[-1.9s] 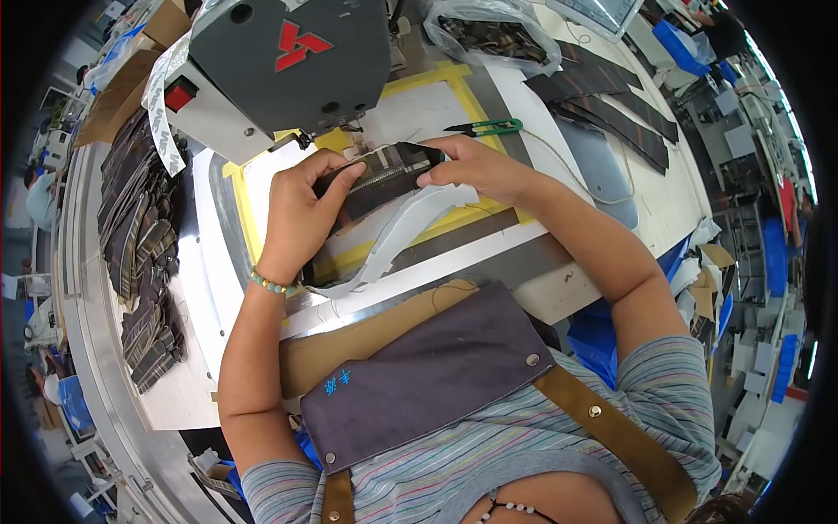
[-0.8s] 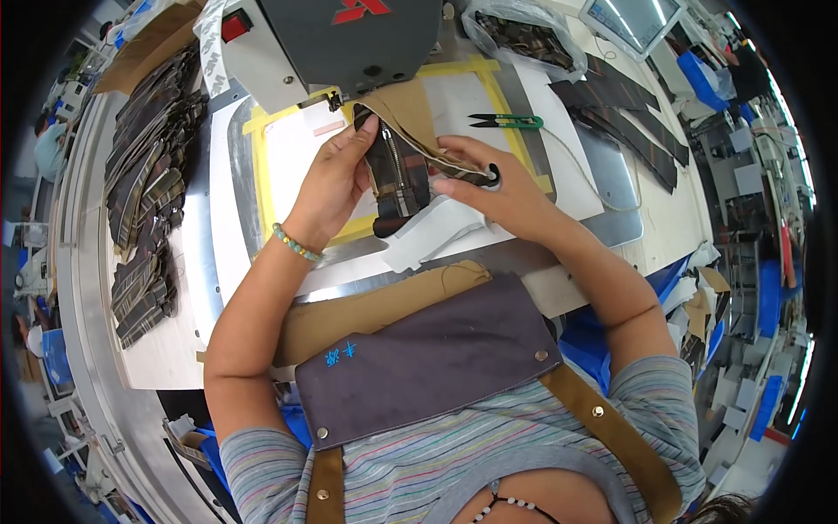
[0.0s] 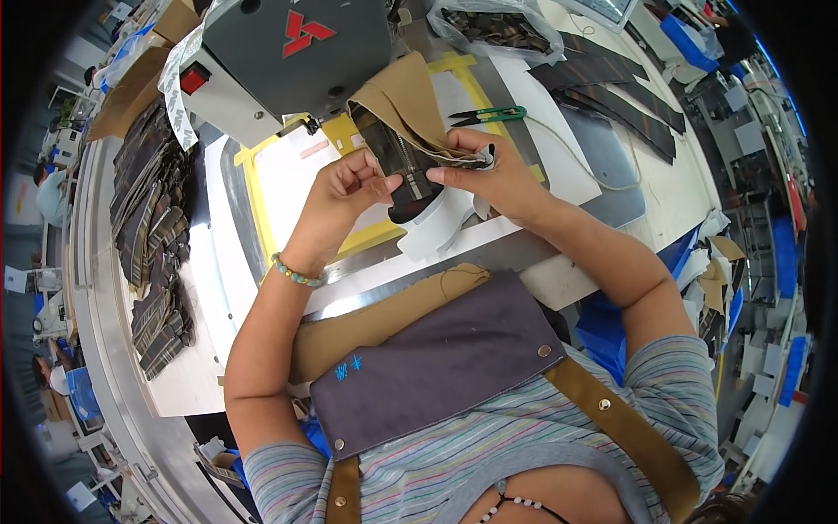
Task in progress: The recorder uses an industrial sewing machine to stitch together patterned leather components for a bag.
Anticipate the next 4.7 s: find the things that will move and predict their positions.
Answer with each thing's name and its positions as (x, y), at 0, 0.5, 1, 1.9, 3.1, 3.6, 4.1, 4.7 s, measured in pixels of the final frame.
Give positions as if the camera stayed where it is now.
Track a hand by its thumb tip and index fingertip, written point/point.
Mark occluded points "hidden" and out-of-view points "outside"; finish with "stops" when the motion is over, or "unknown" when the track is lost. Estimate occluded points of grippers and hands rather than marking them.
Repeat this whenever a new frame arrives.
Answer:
plaid fabric piece with tan and white backing: (416, 155) (418, 154) (418, 156) (602, 126) (721, 268) stops
dark sewing thread: hidden hidden hidden hidden (371, 140) (372, 132) (389, 39) (406, 56)
left hand: (396, 180)/(395, 177) (393, 176)/(398, 176) (393, 169)/(403, 173) (384, 159)/(408, 169) (375, 252)/(382, 240) (418, 249)/(432, 232) (393, 208)/(405, 190) (390, 162)/(404, 133)
right hand: (430, 178)/(426, 163) (428, 181)/(421, 163) (427, 180)/(419, 161) (647, 123)/(644, 78) (388, 147)/(391, 137) (395, 141)/(394, 135) (396, 56)/(396, 36) (424, 52)/(415, 57)

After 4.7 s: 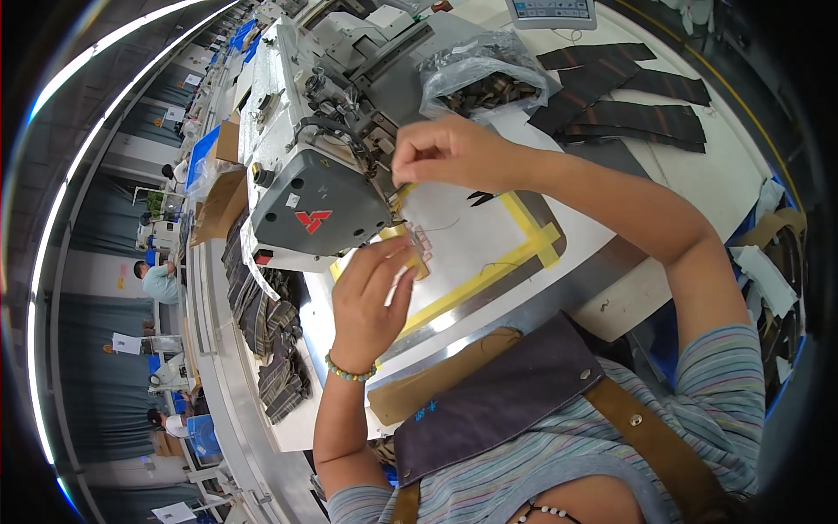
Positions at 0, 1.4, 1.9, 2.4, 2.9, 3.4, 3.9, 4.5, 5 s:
green thread snips: (484, 196) (484, 196) (484, 196) (484, 196) (484, 196) (484, 196) (484, 196) (486, 193) (471, 266)
dark sewing thread: (394, 187) (449, 242) (430, 250) (387, 201) (457, 255) (383, 216) (441, 262) (436, 283) (455, 271)
left hand: (412, 269)/(411, 251) (370, 186)/(371, 159) (367, 271)/(367, 261) (325, 132)/(306, 133) (424, 256)/(432, 236) (381, 248)/(374, 238) (435, 270)/(437, 250) (424, 288)/(422, 284) (447, 279)/(445, 274)
right hand: (405, 181)/(403, 183) (417, 229)/(429, 235) (473, 249)/(471, 254) (388, 199)/(385, 204) (500, 272)/(499, 274) (395, 195)/(390, 197) (466, 276)/(467, 279) (502, 199)/(489, 187) (459, 281)/(485, 291)

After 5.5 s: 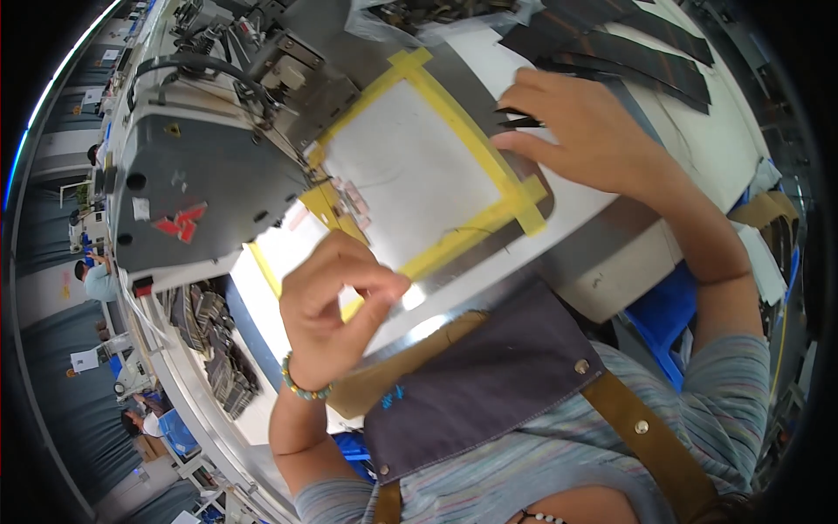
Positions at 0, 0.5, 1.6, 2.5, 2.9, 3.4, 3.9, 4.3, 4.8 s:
green thread snips: (526, 121) (526, 79) (533, 83) (517, 81) (515, 82) (516, 80) (553, 79) stops
dark sewing thread: (373, 242) (326, 233) (326, 240) (309, 193) (307, 193) (311, 185) stops
left hand: (397, 289)/(394, 280) (346, 391)/(336, 363) (349, 400)/(351, 358) (308, 201)/(306, 199) (307, 202)/(303, 202) (309, 193)/(307, 191) stops
right hand: (509, 137)/(511, 110) (530, 90)/(515, 71) (543, 98)/(517, 73) (521, 100)/(502, 71) (515, 100)/(500, 74) (503, 92)/(496, 68) (327, 172)/(309, 168) (324, 177)/(320, 174) (339, 168)/(332, 168)

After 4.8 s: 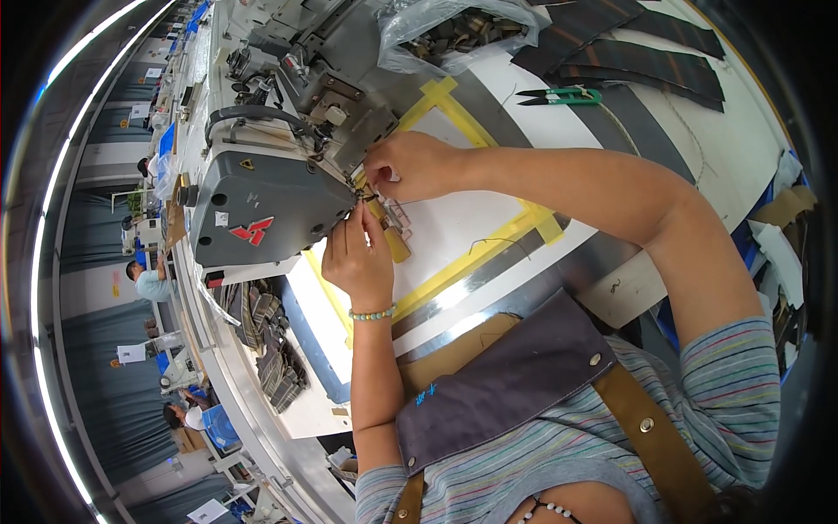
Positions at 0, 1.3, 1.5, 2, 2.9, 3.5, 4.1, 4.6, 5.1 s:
dark sewing thread: (363, 198) (360, 195) (361, 195) (390, 188) (428, 199) (411, 195) (414, 195) (405, 196) (396, 195)
left hand: (360, 206)/(358, 204) (359, 203)/(357, 203) (361, 204)/(361, 207) (394, 216)/(388, 199) (430, 208)/(425, 205) (410, 199)/(416, 201) (411, 200)/(414, 199) (406, 200)/(412, 200) (392, 203)/(398, 201)
right hand: (384, 187)/(379, 187) (378, 194)/(369, 189) (373, 199)/(367, 192) (406, 176)/(403, 176) (436, 187)/(440, 188) (416, 202)/(413, 191) (421, 185)/(422, 181) (414, 199)/(409, 193) (402, 187)/(406, 180)

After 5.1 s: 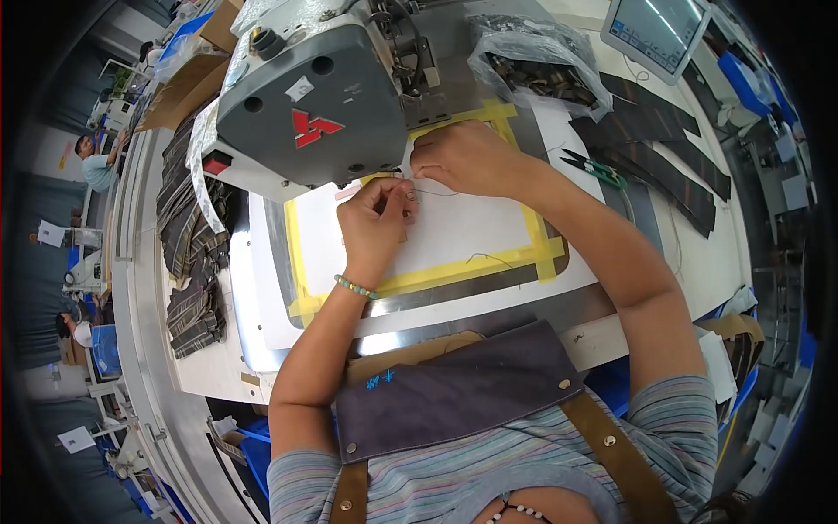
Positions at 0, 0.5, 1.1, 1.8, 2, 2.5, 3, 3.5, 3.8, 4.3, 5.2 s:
dark sewing thread: (410, 179) (400, 175) (401, 178) (391, 177) (392, 179) (396, 175) (393, 173) (393, 172) (394, 171) (398, 169) (414, 167)
left hand: (401, 185)/(406, 186) (396, 183)/(396, 186) (398, 183)/(397, 188) (390, 181)/(393, 187) (390, 182)/(391, 189) (396, 178)/(395, 182) (390, 176)/(389, 181) (389, 178)/(386, 181) (388, 177)/(386, 181) (398, 176)/(395, 180) (407, 178)/(406, 181)
right hand: (421, 175)/(427, 170) (414, 163)/(411, 158) (717, 59)/(713, 62) (662, 63)/(656, 64) (654, 66)/(655, 65) (637, 56)/(650, 44) (410, 158)/(403, 155) (412, 163)/(405, 160) (412, 161)/(406, 157) (408, 168)/(397, 168) (419, 159)/(413, 156)

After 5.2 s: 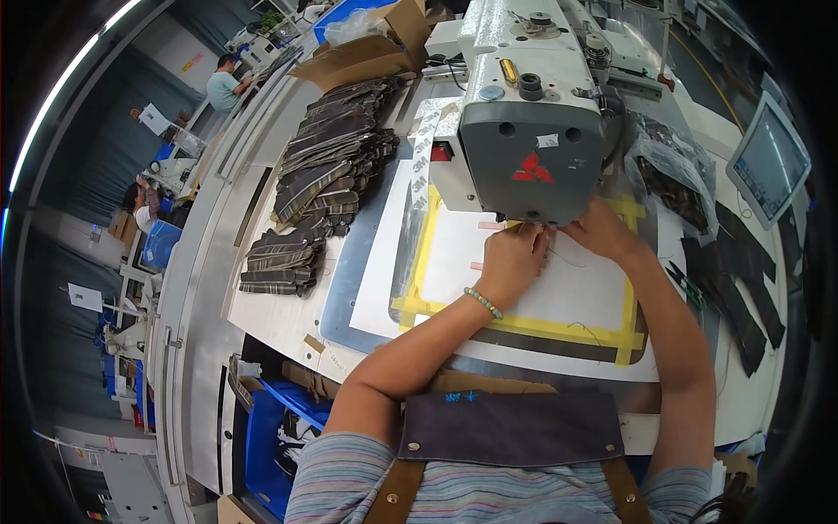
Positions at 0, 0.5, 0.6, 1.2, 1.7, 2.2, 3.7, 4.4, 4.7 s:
dark sewing thread: (550, 228) (549, 230) (550, 230) (547, 247) (537, 230) stops
left hand: (540, 235)/(538, 237) (542, 237)/(538, 234) (538, 238)/(537, 234) (538, 255)/(545, 244) (528, 243)/(530, 239) (529, 246)/(527, 241) (518, 230)/(520, 225) stops
right hand: (557, 223)/(552, 218) (557, 227)/(555, 216) (559, 225)/(558, 212) (562, 278)/(557, 274) (545, 228)/(537, 218) (547, 233)/(539, 225) (545, 221)/(537, 216) (544, 227)/(539, 220) (544, 228)/(540, 222)

